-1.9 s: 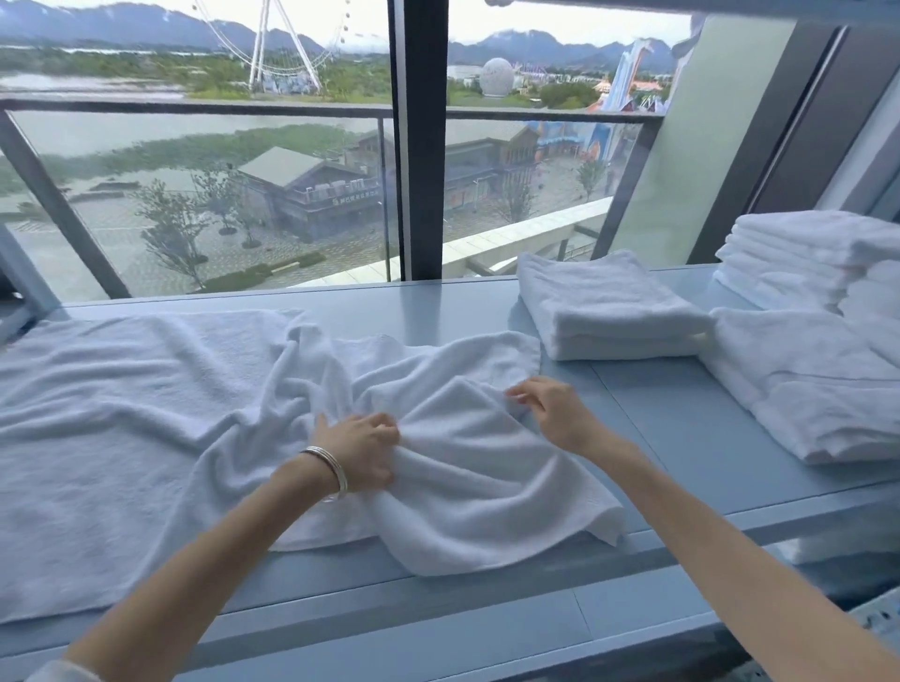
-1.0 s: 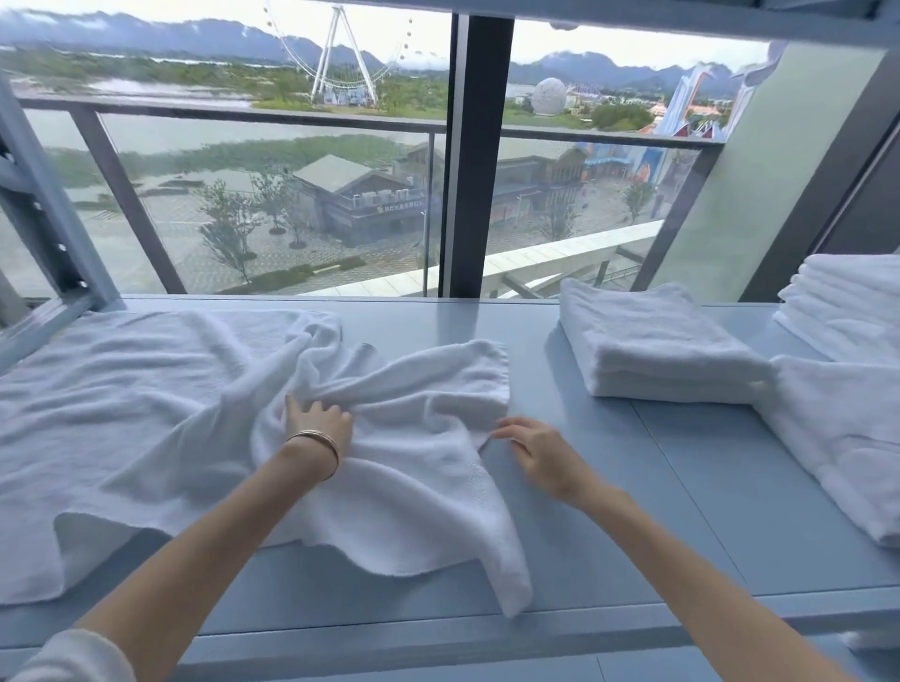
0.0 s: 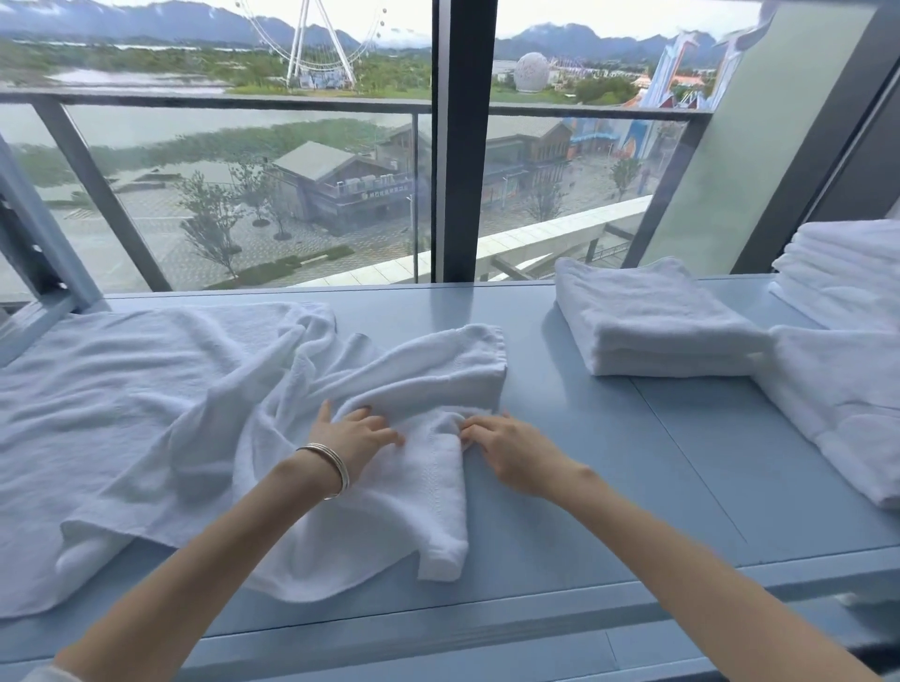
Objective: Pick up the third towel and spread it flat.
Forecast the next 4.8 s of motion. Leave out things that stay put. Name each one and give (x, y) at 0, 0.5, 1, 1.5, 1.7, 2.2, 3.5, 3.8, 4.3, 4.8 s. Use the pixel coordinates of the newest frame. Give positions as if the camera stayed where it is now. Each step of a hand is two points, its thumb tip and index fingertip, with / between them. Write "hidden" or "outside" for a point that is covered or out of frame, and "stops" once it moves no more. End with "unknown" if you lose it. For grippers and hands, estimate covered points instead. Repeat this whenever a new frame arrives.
white bath towel: (253, 429) (257, 435) (295, 436) (309, 435) (315, 432) (291, 440) (267, 485) (280, 502) (261, 530) (388, 543)
left hand: (358, 446)/(403, 430) (423, 475)/(421, 464) (447, 490)/(470, 456) (426, 495)/(438, 449) (372, 447)/(376, 411) (260, 466)/(285, 430) (457, 555)/(449, 541) (473, 663)/(452, 569) (379, 645)/(383, 620) (593, 540)/(598, 535)
right hand: (486, 439)/(460, 434) (541, 407)/(518, 413) (491, 433)/(482, 415) (461, 426)/(456, 392) (494, 407)/(490, 386) (457, 424)/(463, 401) (524, 595)/(496, 512) (511, 645)/(499, 564) (616, 535)/(602, 548) (689, 360)/(684, 373)

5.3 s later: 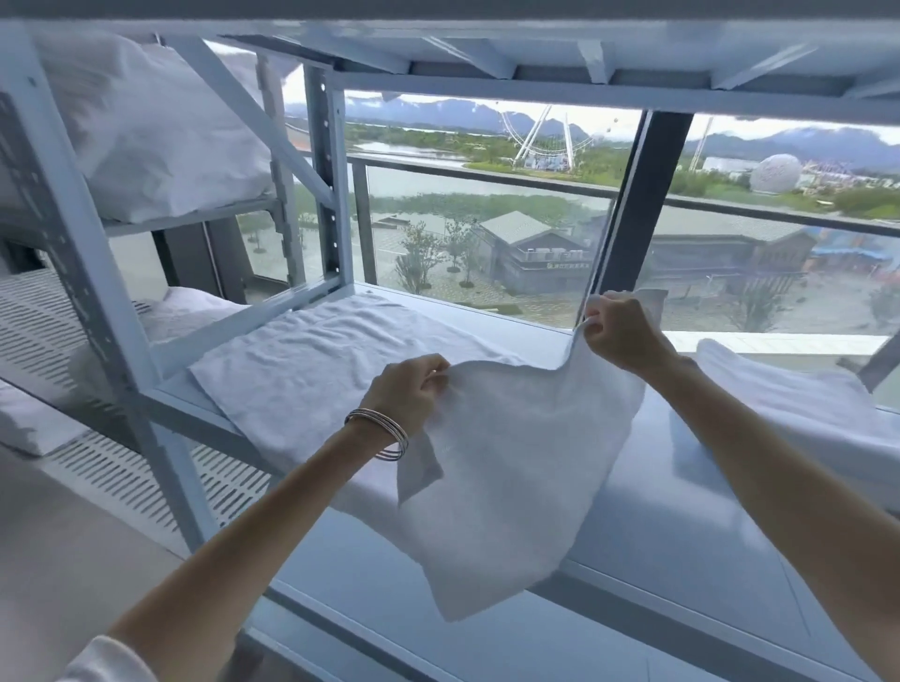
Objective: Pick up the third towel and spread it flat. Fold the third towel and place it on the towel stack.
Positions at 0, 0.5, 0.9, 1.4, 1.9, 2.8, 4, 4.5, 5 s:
white bath towel: (436, 422) (342, 387) (326, 350) (309, 341) (306, 343) (388, 366) (410, 352) (388, 357) (383, 363)
left hand: (438, 376)/(450, 378) (295, 342)/(302, 341) (257, 278)/(253, 286) (218, 329)/(237, 314) (297, 367)/(314, 345) (377, 377)/(387, 358) (369, 294)/(393, 292) (292, 375)/(330, 371) (271, 404)/(314, 396)
right hand: (604, 319)/(598, 330) (452, 260)/(453, 264) (384, 216)/(387, 221) (332, 278)/(326, 274) (316, 365)/(343, 352) (405, 399)/(438, 388) (578, 375)/(561, 342) (539, 525)/(514, 473) (548, 562)/(519, 505)

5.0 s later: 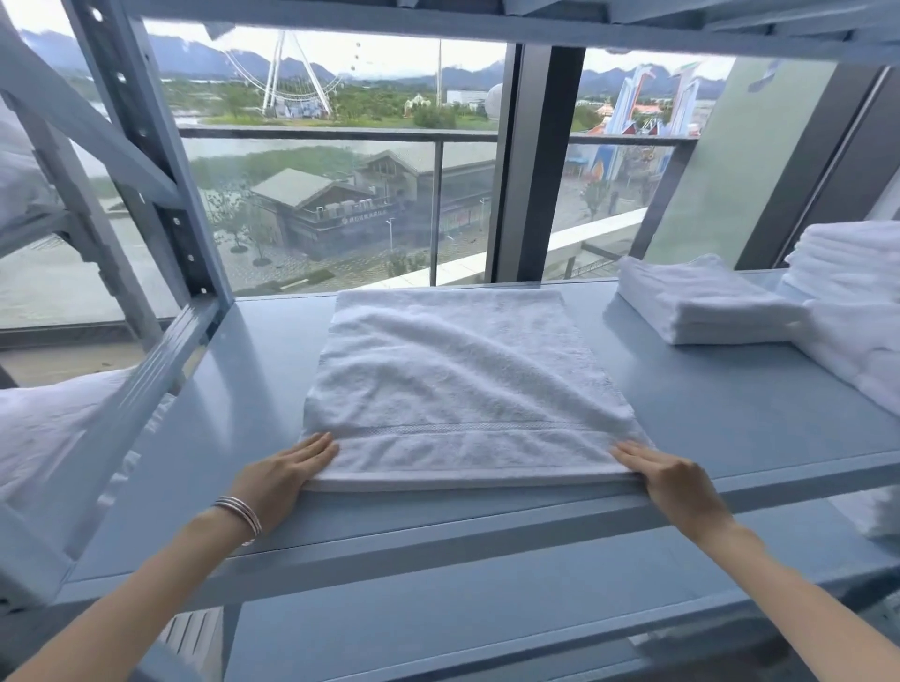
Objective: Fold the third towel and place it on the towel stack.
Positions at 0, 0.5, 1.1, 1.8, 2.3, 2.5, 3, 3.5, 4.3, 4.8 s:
left hand: (270, 500)/(325, 461) (404, 437)/(429, 414) (435, 411)/(429, 383) (415, 422)/(413, 399) (467, 391)/(467, 367) (468, 394)/(466, 369) (446, 371)/(450, 350) (446, 367)/(448, 356) (361, 368)/(351, 349) (454, 417)/(455, 388)
right hand: (665, 495)/(617, 461) (477, 447)/(470, 422) (493, 406)/(492, 382) (498, 394)/(495, 385) (516, 358)/(511, 351) (528, 351)/(516, 343) (519, 345)/(525, 341) (496, 348)/(490, 338) (523, 364)/(523, 347) (479, 415)/(477, 387)

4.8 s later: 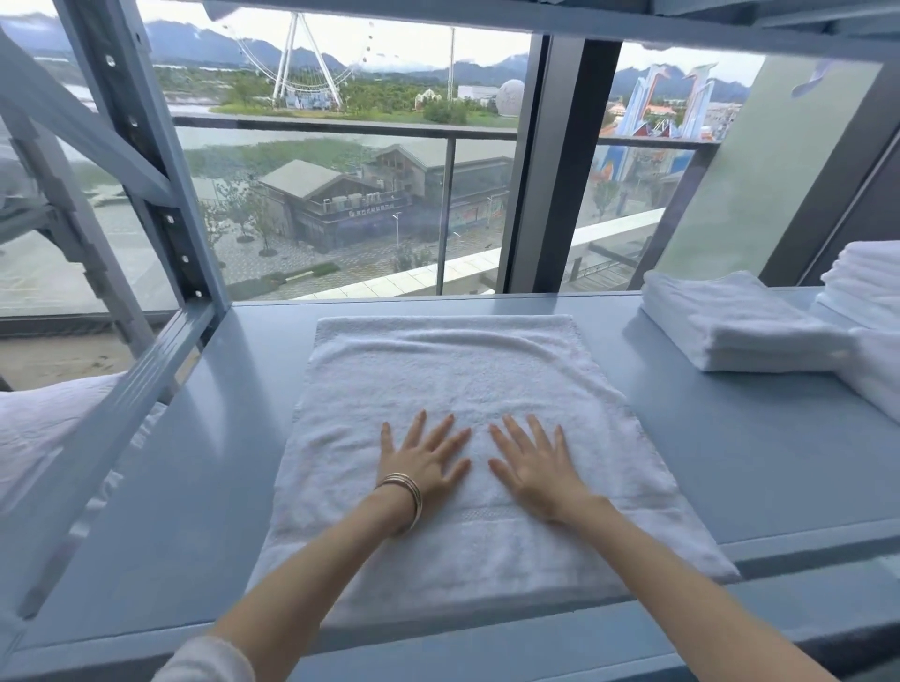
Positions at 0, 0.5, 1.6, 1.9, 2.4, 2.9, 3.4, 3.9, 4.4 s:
white bath towel: (464, 457) (464, 457) (518, 563) (498, 494) (482, 464) (468, 449) (468, 444) (468, 440) (475, 441)
left hand: (466, 453)/(467, 418) (520, 619)/(486, 517) (358, 556)/(381, 549) (310, 434)/(330, 428) (333, 426)/(328, 424) (322, 375)/(313, 384) (351, 393)/(351, 368) (410, 381)/(392, 370) (462, 421)/(433, 389)
right hand: (497, 460)/(492, 417) (526, 610)/(525, 518) (650, 575)/(636, 540) (638, 428)/(643, 421) (610, 403)/(605, 406) (580, 363)/(588, 363) (550, 375)/(536, 368) (517, 364)/(524, 360) (481, 429)/(470, 401)

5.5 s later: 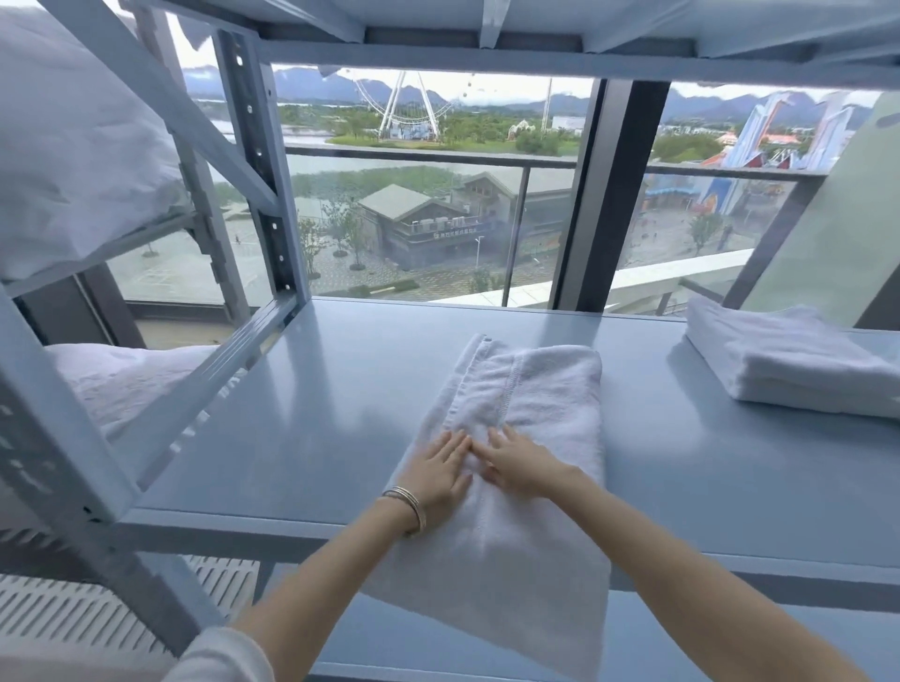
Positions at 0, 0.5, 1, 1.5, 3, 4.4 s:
white bath towel: (506, 485) (480, 445) (459, 429) (453, 428) (467, 455) (475, 443)
left hand: (468, 464)/(463, 428) (429, 435)/(447, 407) (487, 457)/(480, 420) (439, 442)/(481, 414) (467, 454)/(479, 424) (385, 566)/(427, 483)
right hand: (482, 466)/(469, 434) (458, 477)/(459, 447) (585, 460)/(562, 455) (601, 459)/(569, 437) (489, 471)/(492, 440) (432, 573)/(433, 517)

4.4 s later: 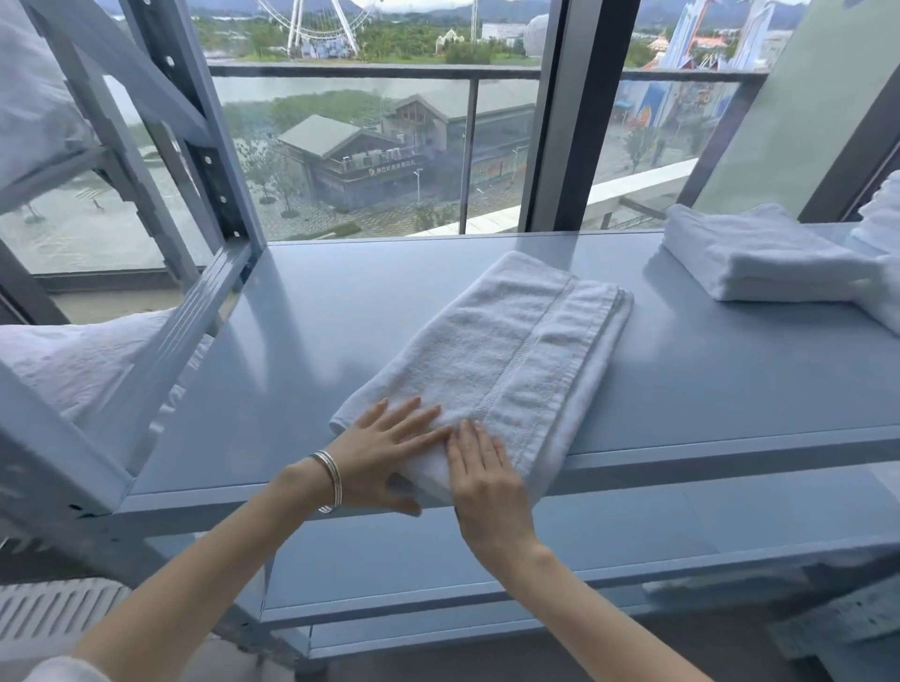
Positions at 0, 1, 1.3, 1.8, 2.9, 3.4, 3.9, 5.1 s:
white bath towel: (492, 373) (599, 482) (554, 395) (543, 426) (542, 394) (548, 397) (551, 391) (600, 371)
left hand: (426, 505)/(450, 419) (564, 527)/(530, 490) (510, 311)/(492, 302) (495, 367)/(481, 370) (536, 399)/(528, 360) (523, 358)/(497, 316) (567, 393)/(562, 357) (497, 350)/(537, 342)
right hand: (469, 503)/(459, 450) (716, 543)/(698, 525) (620, 325)/(613, 319) (584, 378)/(584, 378) (561, 401)/(554, 371) (600, 352)/(616, 335) (605, 374)/(604, 372) (596, 477)/(574, 387)

